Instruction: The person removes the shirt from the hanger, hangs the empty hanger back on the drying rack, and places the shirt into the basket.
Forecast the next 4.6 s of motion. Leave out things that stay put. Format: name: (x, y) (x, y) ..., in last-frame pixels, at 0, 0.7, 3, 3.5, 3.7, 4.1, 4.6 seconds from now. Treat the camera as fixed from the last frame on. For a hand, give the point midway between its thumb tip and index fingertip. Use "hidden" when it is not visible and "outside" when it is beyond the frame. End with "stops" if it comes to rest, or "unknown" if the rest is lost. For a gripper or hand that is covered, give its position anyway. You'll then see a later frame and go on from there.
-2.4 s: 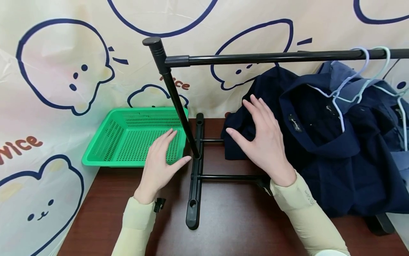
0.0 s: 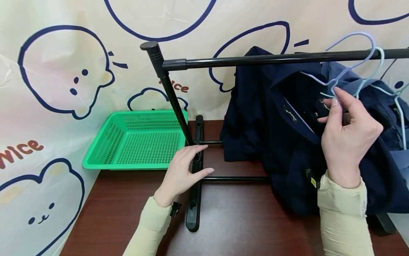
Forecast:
navy blue collared shirt: (294, 132) (288, 139) (210, 160) (219, 171) (219, 174) (222, 180) (225, 187)
lavender-blue wire hanger: (329, 96) (322, 111) (267, 127) (257, 140) (256, 145) (250, 150) (235, 154)
right hand: (333, 93) (327, 106) (268, 127) (259, 139) (259, 143) (252, 149) (236, 153)

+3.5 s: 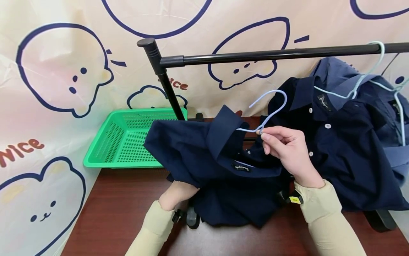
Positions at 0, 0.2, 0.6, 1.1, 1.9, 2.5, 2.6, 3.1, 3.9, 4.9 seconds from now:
navy blue collared shirt: (217, 167) (218, 171) (220, 178) (225, 184) (223, 186) (225, 183) (225, 183) (224, 184) (218, 184) (210, 177)
lavender-blue wire hanger: (256, 137) (254, 142) (249, 147) (234, 150) (220, 151) (215, 147) (214, 146) (208, 150) (199, 149) (174, 140)
right hand: (258, 136) (257, 140) (251, 145) (235, 150) (242, 148) (255, 151) (256, 151) (251, 152) (237, 156) (255, 159)

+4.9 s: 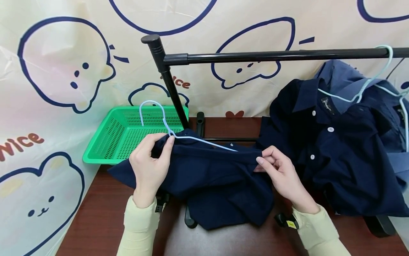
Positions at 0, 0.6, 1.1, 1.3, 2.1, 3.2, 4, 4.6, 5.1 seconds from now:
navy blue collared shirt: (211, 178) (209, 177) (207, 179) (207, 179) (206, 187) (215, 190) stops
lavender-blue wire hanger: (176, 139) (177, 140) (171, 129) (178, 133) (204, 145) (210, 156) (222, 166) (243, 161) (251, 163)
left hand: (167, 137) (172, 137) (158, 135) (164, 138) (194, 148) (202, 157) (217, 162) (202, 158) (210, 161)
right hand: (256, 160) (258, 158) (243, 164) (241, 163) (212, 174) (267, 139) (234, 161) (256, 154) (247, 155)

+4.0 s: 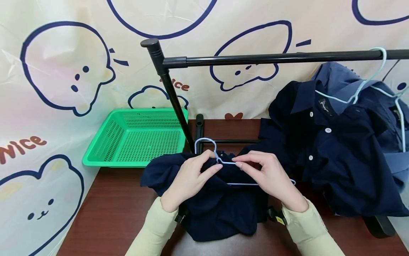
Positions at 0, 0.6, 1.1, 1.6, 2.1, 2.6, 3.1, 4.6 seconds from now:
lavender-blue wire hanger: (220, 167) (242, 162) (249, 164) (264, 155) (278, 147) (278, 148) (277, 146) (291, 118)
left hand: (216, 163) (201, 160) (209, 162) (203, 153) (201, 160) (207, 126) (220, 74) (232, 55)
right hand: (232, 163) (255, 155) (246, 156) unknown

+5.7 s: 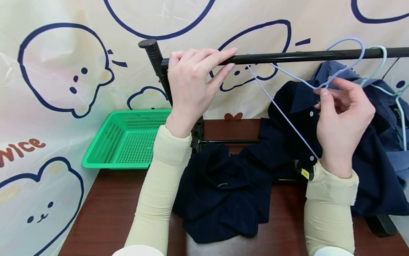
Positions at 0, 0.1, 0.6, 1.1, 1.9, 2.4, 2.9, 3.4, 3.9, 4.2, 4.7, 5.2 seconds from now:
lavender-blue wire hanger: (309, 100) (309, 100) (309, 105) (314, 105) (314, 108) stops
left hand: (230, 55) (230, 55) (230, 55) (230, 56) (230, 55) (230, 56) (230, 56) (228, 57) (211, 84) (206, 105) (213, 159) (209, 188)
right hand: (324, 83) (322, 86) (317, 91) (325, 87) (307, 95) (248, 129) (225, 170) (222, 181) (223, 180) (224, 179) (226, 177) (225, 182)

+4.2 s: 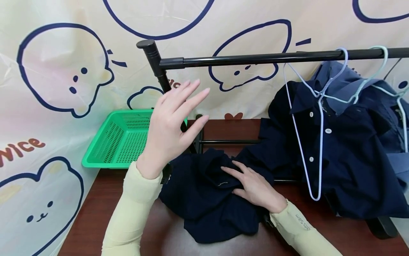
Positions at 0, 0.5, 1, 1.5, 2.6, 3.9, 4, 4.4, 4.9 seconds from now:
navy blue collared shirt: (214, 193) (214, 193) (214, 194) (215, 195) (215, 174) (80, 88) (89, 90) (123, 119) (133, 132)
left hand: (204, 105) (211, 159) (208, 189) (207, 199) (194, 172) (69, 109) (79, 106) (106, 115) (117, 127)
right hand: (223, 179) (226, 178) (224, 183) (225, 195) (221, 168) (128, 93) (134, 101) (144, 123) (151, 133)

